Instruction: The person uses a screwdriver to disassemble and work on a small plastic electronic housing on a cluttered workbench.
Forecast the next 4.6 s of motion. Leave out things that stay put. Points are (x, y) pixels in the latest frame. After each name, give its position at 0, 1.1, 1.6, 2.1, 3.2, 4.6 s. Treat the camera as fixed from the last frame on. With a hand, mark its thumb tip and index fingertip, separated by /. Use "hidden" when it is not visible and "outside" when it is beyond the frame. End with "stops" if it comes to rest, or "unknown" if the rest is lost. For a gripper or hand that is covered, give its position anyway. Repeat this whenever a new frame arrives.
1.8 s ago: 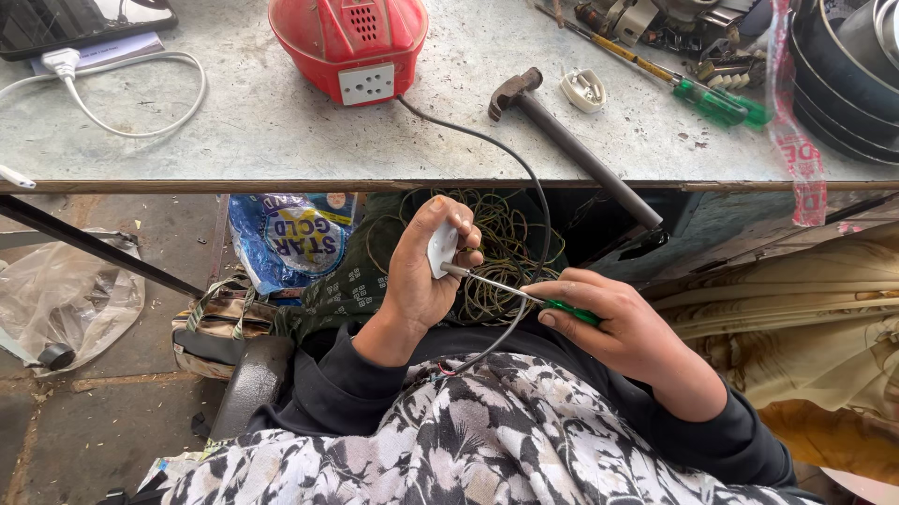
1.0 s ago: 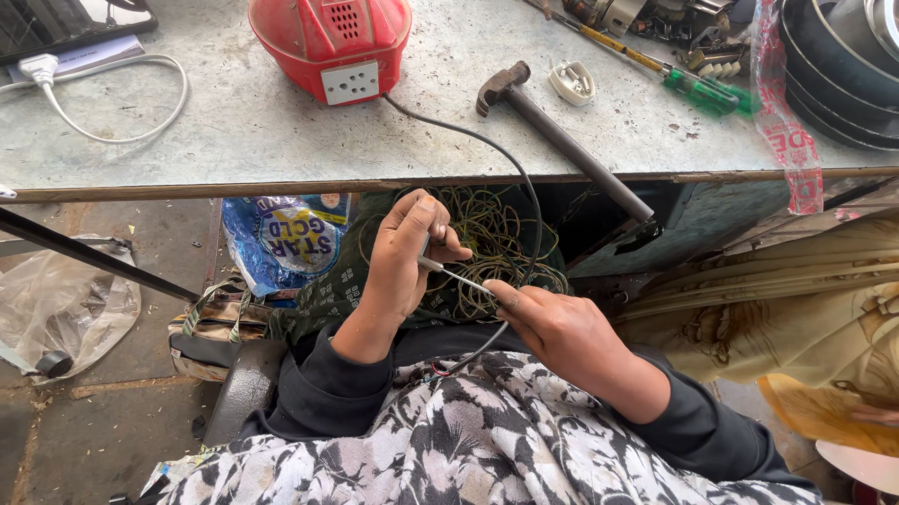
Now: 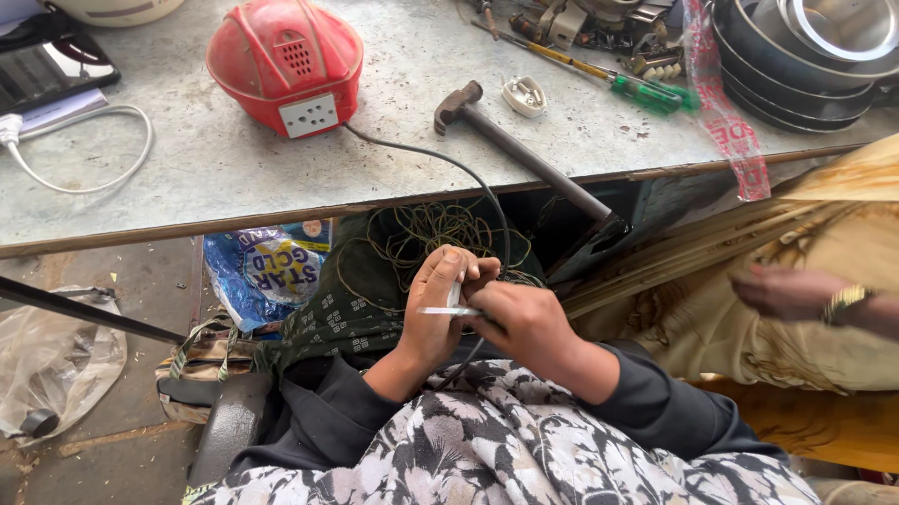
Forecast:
white plastic plug base: (455, 293) (395, 266) hidden hidden (410, 275) (416, 272)
left hand: (451, 252)/(457, 276) (379, 220)/(393, 246) (408, 230)/(416, 256) (407, 226)/(414, 251) (406, 229)/(411, 256) (412, 230)/(418, 257)
right hand: (471, 322)/(473, 304) (496, 323)/(471, 291) (497, 328)/(471, 312) (485, 330)/(462, 296) (490, 331)/(483, 319) (482, 326)/(469, 297)

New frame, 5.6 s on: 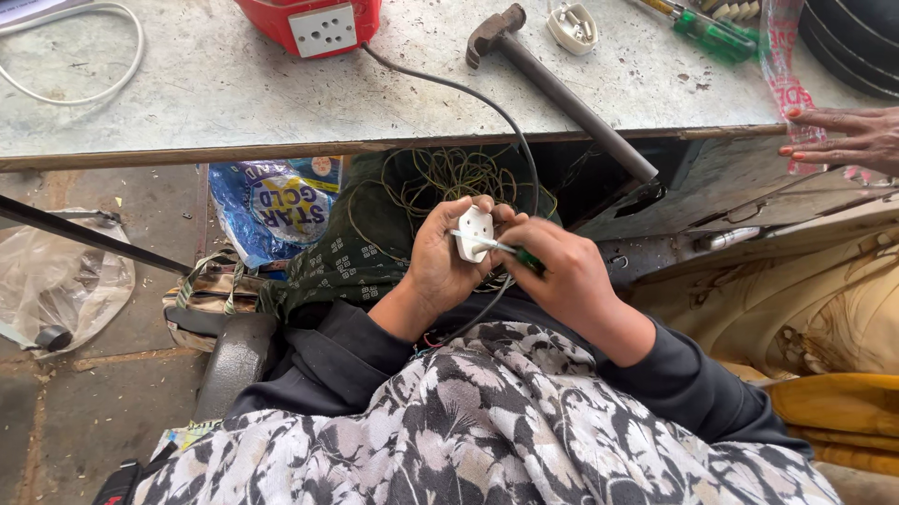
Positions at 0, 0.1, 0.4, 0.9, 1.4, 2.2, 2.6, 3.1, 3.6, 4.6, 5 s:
white plastic plug base: (475, 233) (475, 234) (479, 231) (482, 233) (480, 233) (503, 248) (505, 254) (502, 255) (509, 258) (512, 258) (499, 256)
small green-handled screwdriver: (503, 248) (507, 242) (498, 250) (505, 233) (499, 236) (513, 264) (514, 268) (514, 269) (515, 267) stops
left hand: (461, 195)/(483, 210) (465, 196)/(485, 208) (461, 190)/(486, 202) (466, 191)/(491, 204) (465, 188)/(489, 203) (484, 204)/(515, 221) (487, 205)/(517, 224) (483, 212)/(513, 230) (497, 211)/(528, 234) (501, 218)/(538, 232) (488, 225)/(527, 231)
right hand: (496, 257)/(503, 238) (498, 254)/(509, 231) (500, 266)/(500, 240) (496, 243)/(502, 230) (499, 258)/(491, 229) (514, 284)/(519, 247) (515, 289)/(524, 252) (524, 289)/(523, 258) (516, 283)/(526, 256) (525, 281)/(526, 238) (520, 277)/(528, 258)

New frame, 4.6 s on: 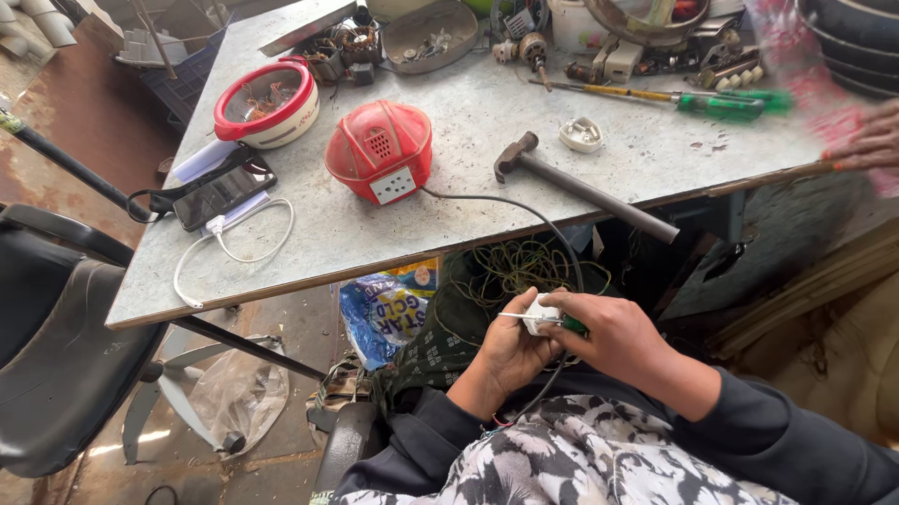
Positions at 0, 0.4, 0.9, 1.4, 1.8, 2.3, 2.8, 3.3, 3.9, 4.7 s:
small green-handled screwdriver: (545, 318) (545, 319) (538, 325) (532, 326) (532, 327) (533, 333) (529, 335) (544, 329) (529, 337) (541, 321)
right hand: (551, 333)/(545, 297) (546, 330)/(551, 314) (543, 338)/(544, 319) (547, 338)/(537, 320) (550, 339)/(538, 321) (552, 345)/(538, 324) (549, 342)/(535, 323) (548, 344)/(551, 319) (545, 347)/(535, 328) (544, 333)/(548, 314)

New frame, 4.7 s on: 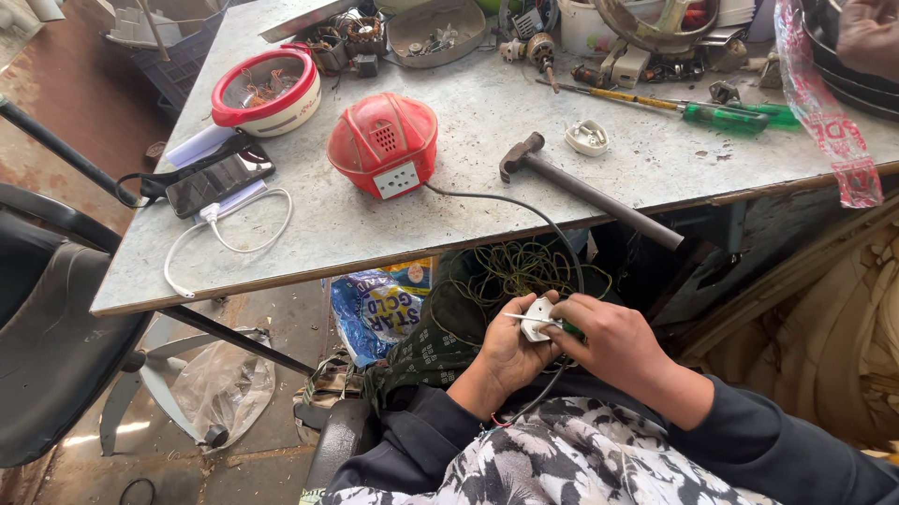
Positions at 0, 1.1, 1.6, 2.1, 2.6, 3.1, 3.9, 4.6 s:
small green-handled screwdriver: (548, 321) (540, 334) (538, 335) (538, 336) (539, 336) (539, 336) (545, 342) (542, 343)
right hand: (550, 334)/(555, 314) (547, 347)/(551, 328) (555, 348)/(544, 324) (552, 349)/(545, 326) (549, 351)/(545, 323) (551, 349)/(544, 325) (561, 350)/(553, 332) (558, 350)/(551, 332)

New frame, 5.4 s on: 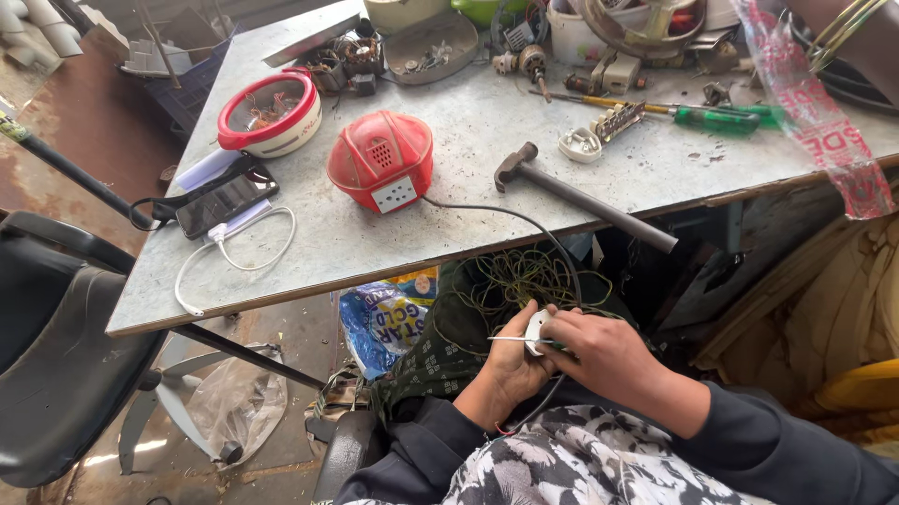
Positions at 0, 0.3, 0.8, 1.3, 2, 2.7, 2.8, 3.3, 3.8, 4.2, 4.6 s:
white plastic plug base: (537, 332) (539, 335) (542, 327) (539, 328) (537, 331) (533, 323) (532, 325) (551, 320) stops
small green-handled screwdriver: (535, 339) (538, 338) (538, 336) (542, 334) (541, 331) (526, 340) (526, 342) (552, 303) (561, 297) (564, 296) (548, 316)
left hand: (530, 300)/(553, 310) (531, 304)/(556, 317) (531, 302)/(564, 310) (531, 305)/(562, 311) (527, 302)/(548, 312) (525, 289)/(531, 312) (524, 287)/(533, 310) (537, 304)/(550, 295) (537, 306)/(545, 297) stops
right hand: (544, 353)/(549, 337) (551, 352)/(547, 331) (556, 353)/(547, 333) (554, 347)/(546, 326) (552, 346)/(544, 322) (536, 349)/(526, 322) (536, 349)/(528, 324) (548, 313)/(559, 298) (557, 308)/(564, 297) (558, 310)/(562, 298) (553, 328)/(547, 312)

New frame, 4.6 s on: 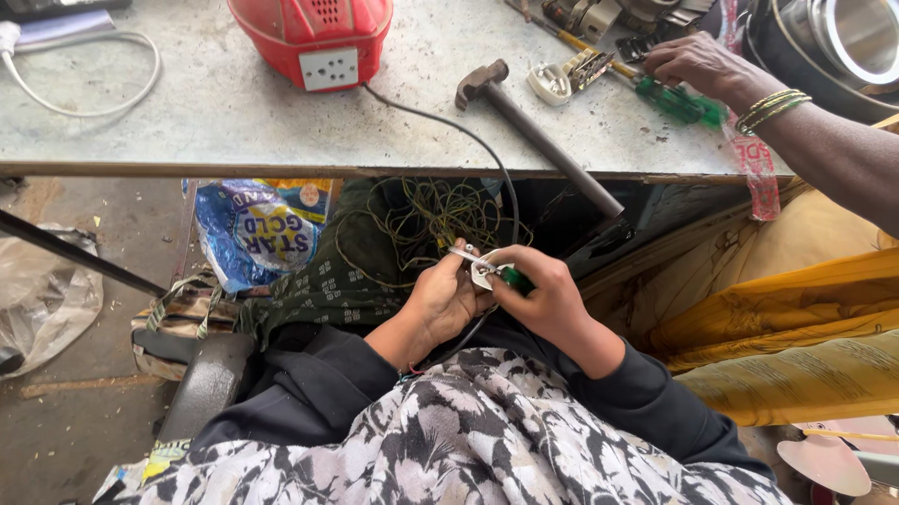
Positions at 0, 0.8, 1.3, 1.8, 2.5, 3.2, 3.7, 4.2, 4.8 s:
white plastic plug base: (486, 271) (482, 287) (477, 286) (455, 261) (418, 235) (444, 221) (479, 243) (470, 275) (464, 78)
small green-handled screwdriver: (492, 268) (504, 243) (492, 251) (542, 195) (576, 76) (585, 40) (484, 265) (518, 255) (647, 137)
metal push-button switch assembly: (587, 69) (587, 69) (587, 69) (587, 69) (591, 70) (573, 57) (579, 68) stops
left hand: (460, 243)/(481, 252) (479, 242)/(491, 252) (475, 246)/(479, 249) (443, 219)/(456, 231) (409, 209)/(421, 209) (431, 212)/(441, 212) (470, 243)/(479, 228) (463, 269)/(462, 271) (460, 70)/(455, 62)
right hand: (494, 282)/(491, 263) (498, 259)/(498, 245) (491, 263)/(496, 249) (531, 204)/(537, 195) (569, 92)/(580, 72) (567, 47)/(569, 29) (506, 266)/(489, 241) (513, 269)/(511, 240) (626, 150)/(632, 135)

